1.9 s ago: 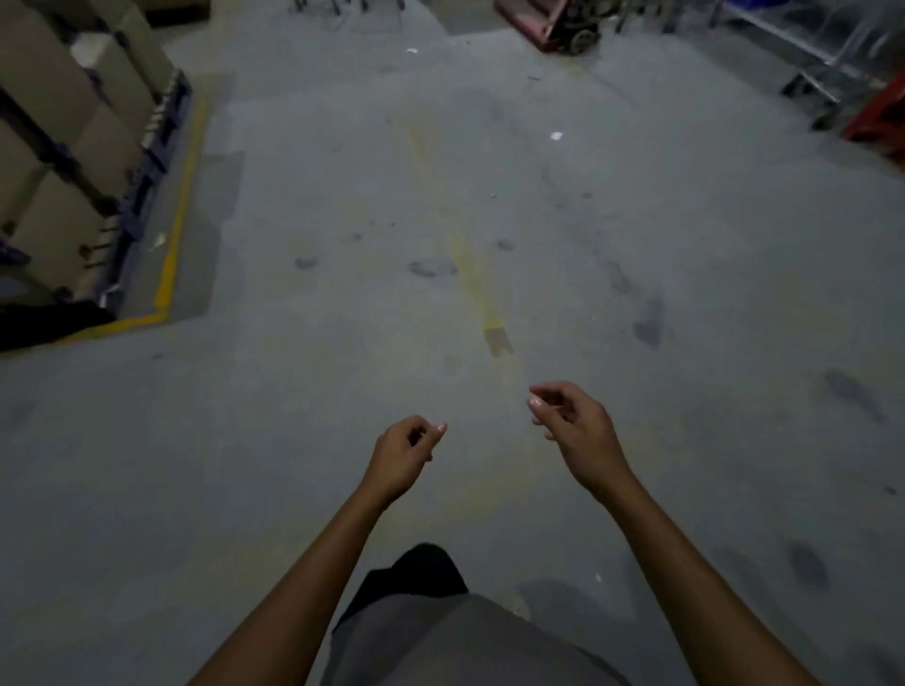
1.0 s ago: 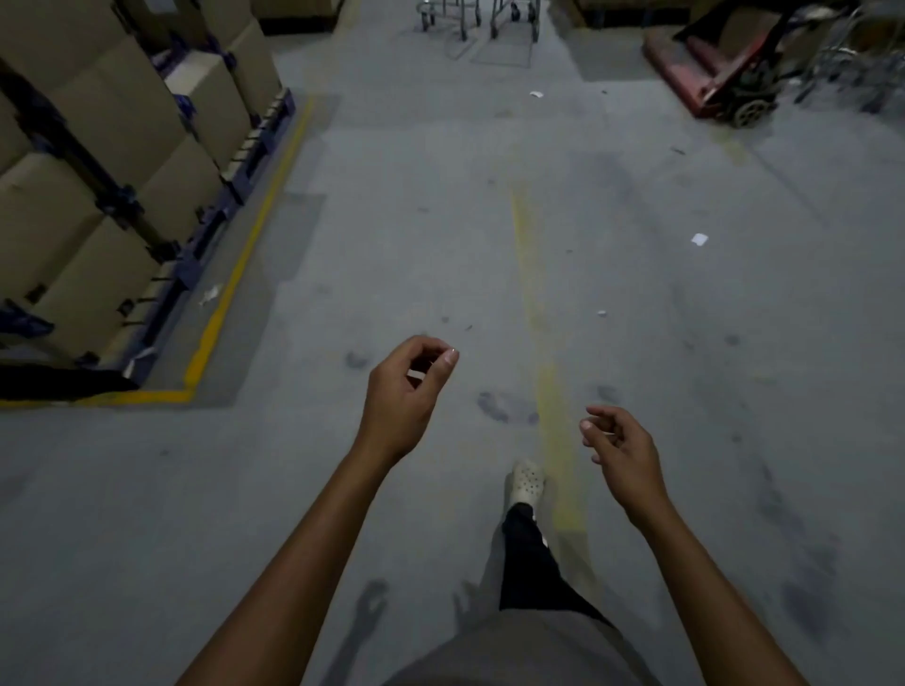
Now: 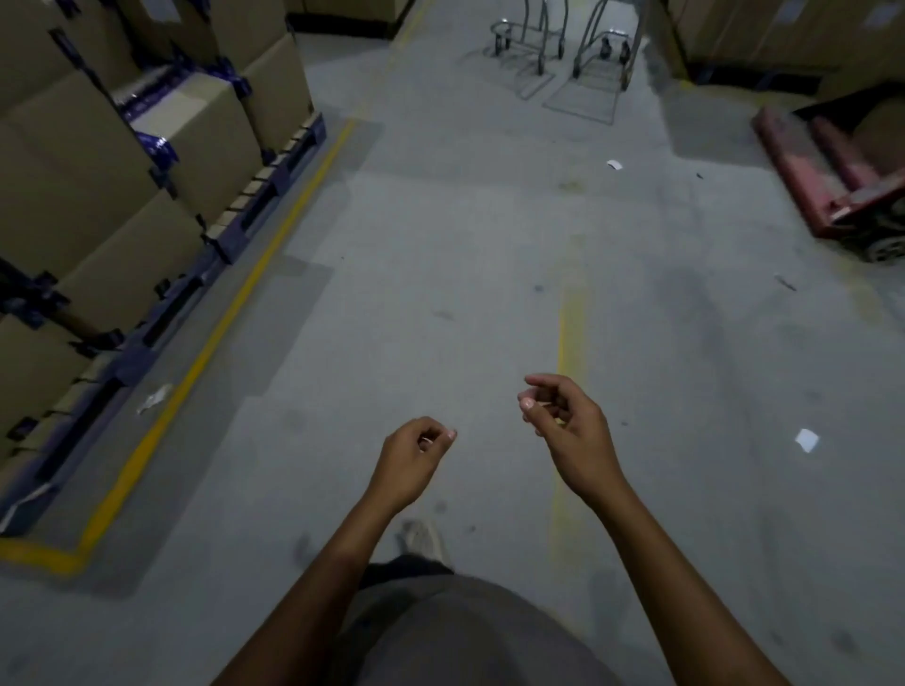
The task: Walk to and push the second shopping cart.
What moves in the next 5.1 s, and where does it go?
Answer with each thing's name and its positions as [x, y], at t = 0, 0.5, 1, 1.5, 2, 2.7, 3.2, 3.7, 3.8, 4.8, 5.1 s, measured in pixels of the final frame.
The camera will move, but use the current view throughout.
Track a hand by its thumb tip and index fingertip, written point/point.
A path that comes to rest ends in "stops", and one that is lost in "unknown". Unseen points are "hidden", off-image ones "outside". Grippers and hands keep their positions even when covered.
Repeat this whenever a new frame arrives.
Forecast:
wire shopping cart with red handle ends: [529, 25] [529, 25] [529, 25] [529, 25] [529, 25] [529, 25] [529, 25] [529, 25] [529, 25] outside outside
left hand: [452, 434]/[449, 447] [501, 126]/[500, 140] [536, 113]/[530, 123] [548, 12]/[546, 20] outside outside outside outside outside outside outside
right hand: [526, 402]/[525, 385] [565, 242]/[565, 239] [582, 57]/[581, 56] [577, 9]/[578, 4] outside outside outside outside outside outside outside

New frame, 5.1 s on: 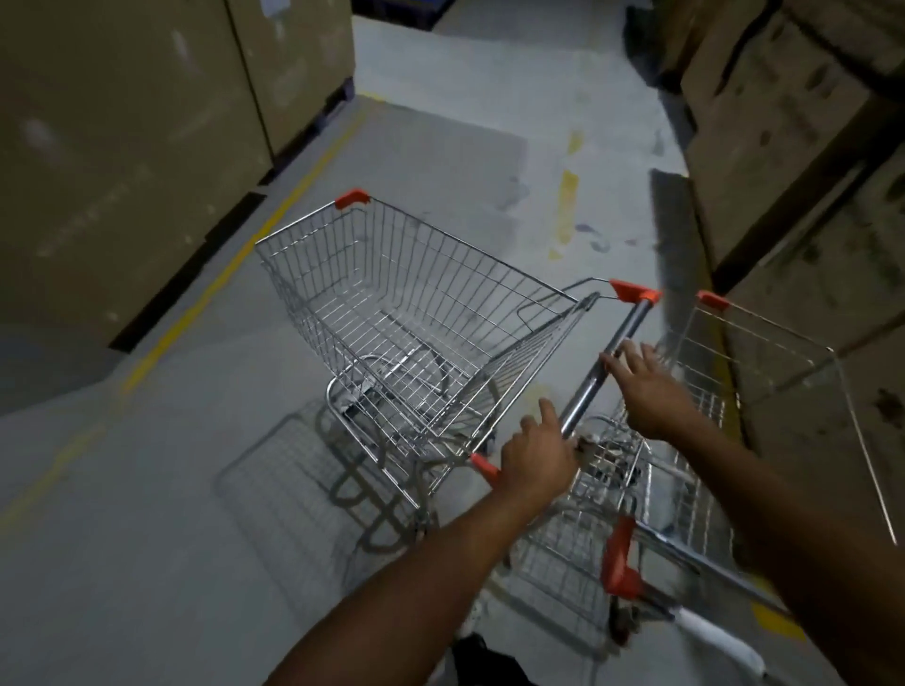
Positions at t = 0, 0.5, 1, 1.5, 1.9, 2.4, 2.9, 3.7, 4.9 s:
wire shopping cart with red handle ends: [421, 351] [446, 323] [410, 312] [327, 330] [190, 388] outside outside outside hidden
left hand: [569, 441]/[543, 399] [525, 437]/[513, 431] [455, 415]/[393, 443] [381, 434]/[323, 477] [257, 491]/[215, 566] [24, 672]/outside outside outside unknown
right hand: [646, 408]/[606, 349] [577, 370]/[571, 358] [484, 381]/[492, 371] [412, 389]/[418, 377] [310, 431]/[315, 413] [133, 550]/[144, 528] outside outside unknown

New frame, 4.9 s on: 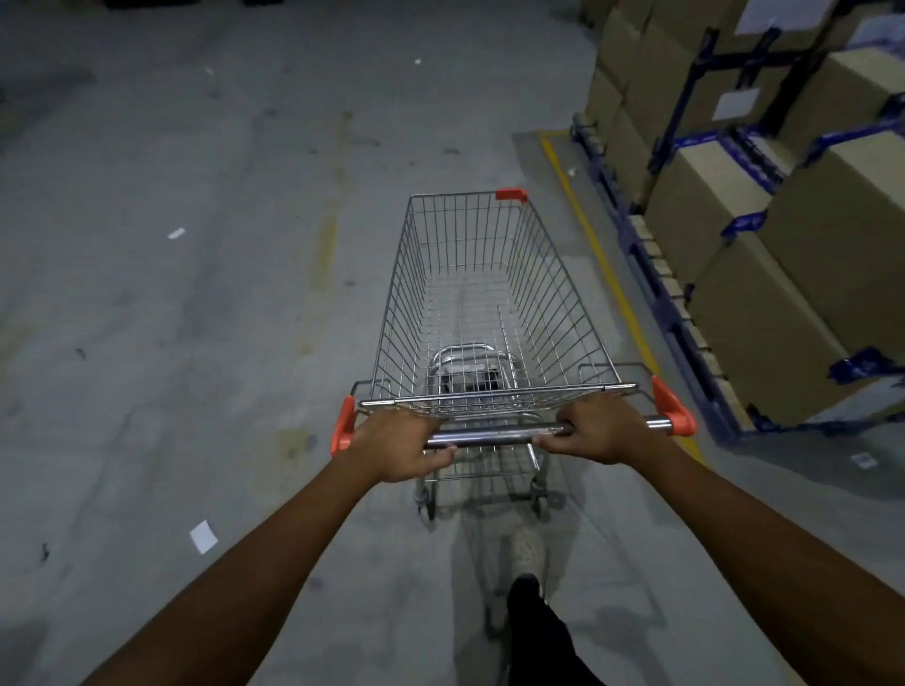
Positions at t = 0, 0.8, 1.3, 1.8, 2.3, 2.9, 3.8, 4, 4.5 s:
wire shopping cart with red handle ends: [478, 334] [432, 158] [400, 90] [400, 49] [402, 21] outside outside outside outside
left hand: [456, 445]/[435, 436] [439, 220]/[401, 239] [408, 137]/[378, 155] [403, 86]/[377, 99] [404, 53]/[382, 67] [399, 19]/[379, 26] outside outside outside
right hand: [535, 438]/[580, 436] [463, 213]/[494, 227] [426, 129]/[453, 144] [419, 78]/[442, 98] [417, 47]/[438, 66] [409, 11]/[427, 28] outside outside outside

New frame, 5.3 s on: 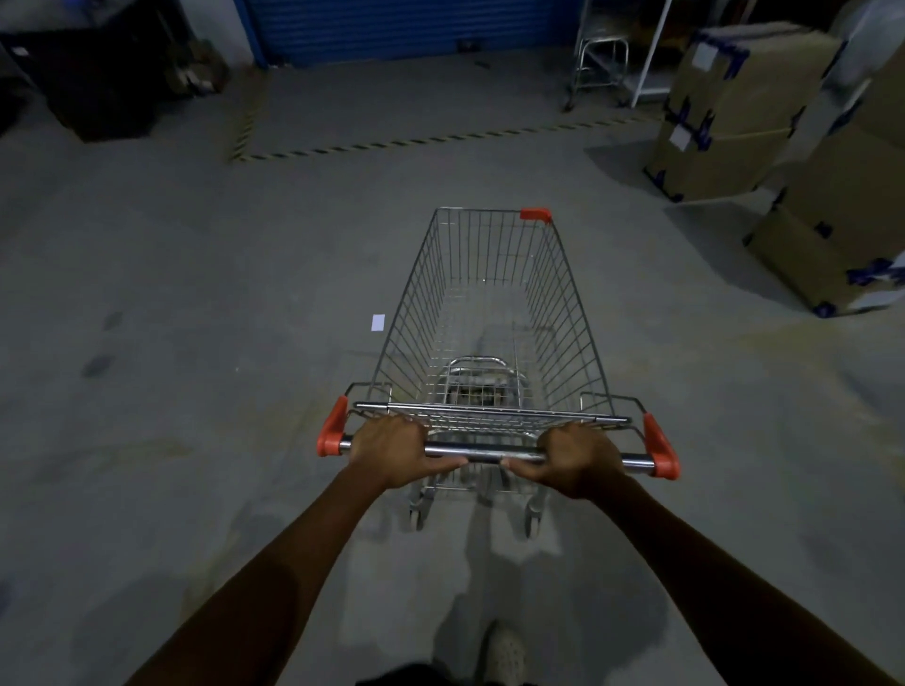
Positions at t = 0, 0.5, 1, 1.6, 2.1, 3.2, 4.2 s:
wire shopping cart with red handle ends: [488, 348] [485, 209] [492, 130] [518, 70] [522, 38] outside outside
left hand: [468, 462]/[412, 453] [473, 267]/[436, 274] [478, 180]/[450, 185] [509, 107]/[483, 116] [520, 63]/[497, 80] [552, 9]/[536, 27] outside
right hand: [502, 461]/[555, 465] [500, 270]/[534, 286] [499, 179]/[529, 199] [525, 103]/[543, 127] [533, 60]/[549, 82] [563, 7]/[570, 28] outside

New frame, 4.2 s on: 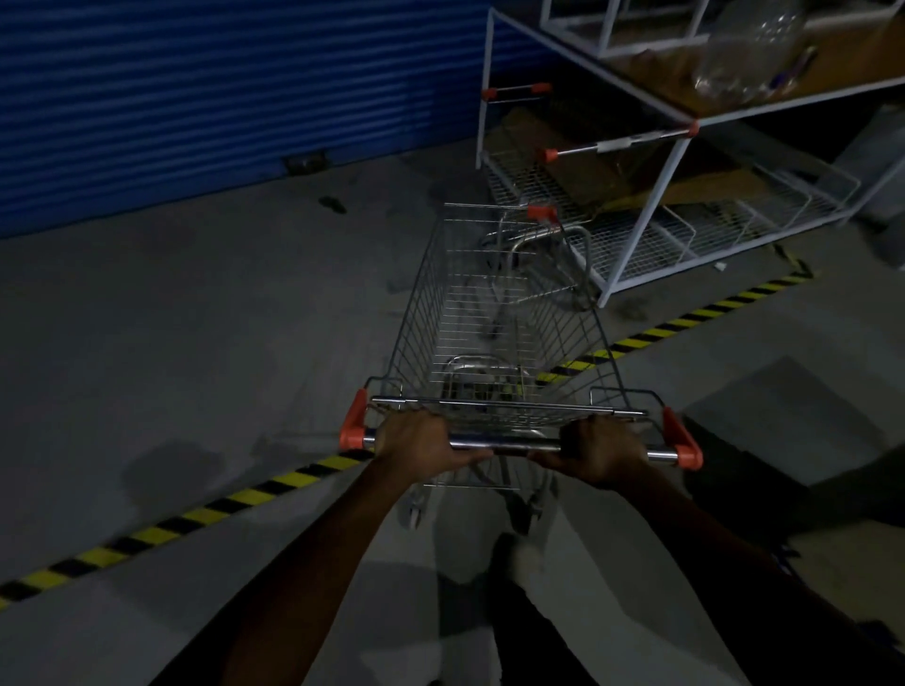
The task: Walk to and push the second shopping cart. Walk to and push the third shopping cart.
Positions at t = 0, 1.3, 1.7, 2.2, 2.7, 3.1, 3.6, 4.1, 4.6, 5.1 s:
wire shopping cart with red handle ends: [495, 345] [407, 163] [402, 148] [415, 128] [414, 136] [413, 147] [418, 150] [404, 256] [404, 256] hidden
left hand: [493, 453]/[452, 431] [420, 219]/[387, 241] [421, 203]/[387, 222] [431, 170]/[399, 196] [431, 174]/[398, 204] [432, 189]/[398, 219] [432, 205]/[404, 221] [371, 244]/[346, 251] [345, 459]/[327, 483] outside
right hand: [539, 455]/[580, 455] [443, 220]/[470, 230] [443, 192]/[464, 202] [449, 177]/[468, 182] [449, 185]/[467, 194] [451, 190]/[472, 200] [455, 196]/[468, 204] [404, 211]/[391, 211] [334, 321]/[298, 331] outside

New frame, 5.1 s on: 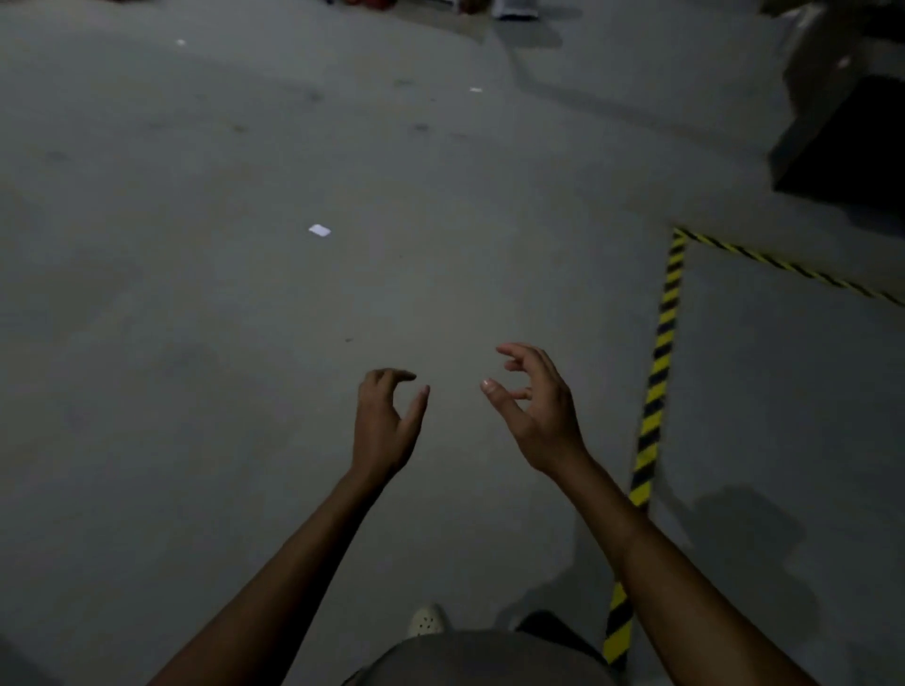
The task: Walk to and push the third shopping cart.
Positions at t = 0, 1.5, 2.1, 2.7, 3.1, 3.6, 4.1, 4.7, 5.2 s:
left hand: [425, 385]/[416, 380] [186, 101]/[188, 119] outside/[105, 4] outside/[66, 4] outside outside outside outside outside
right hand: [490, 379]/[497, 349] [189, 25]/[189, 22] [159, 35]/[160, 30] outside outside outside outside outside outside

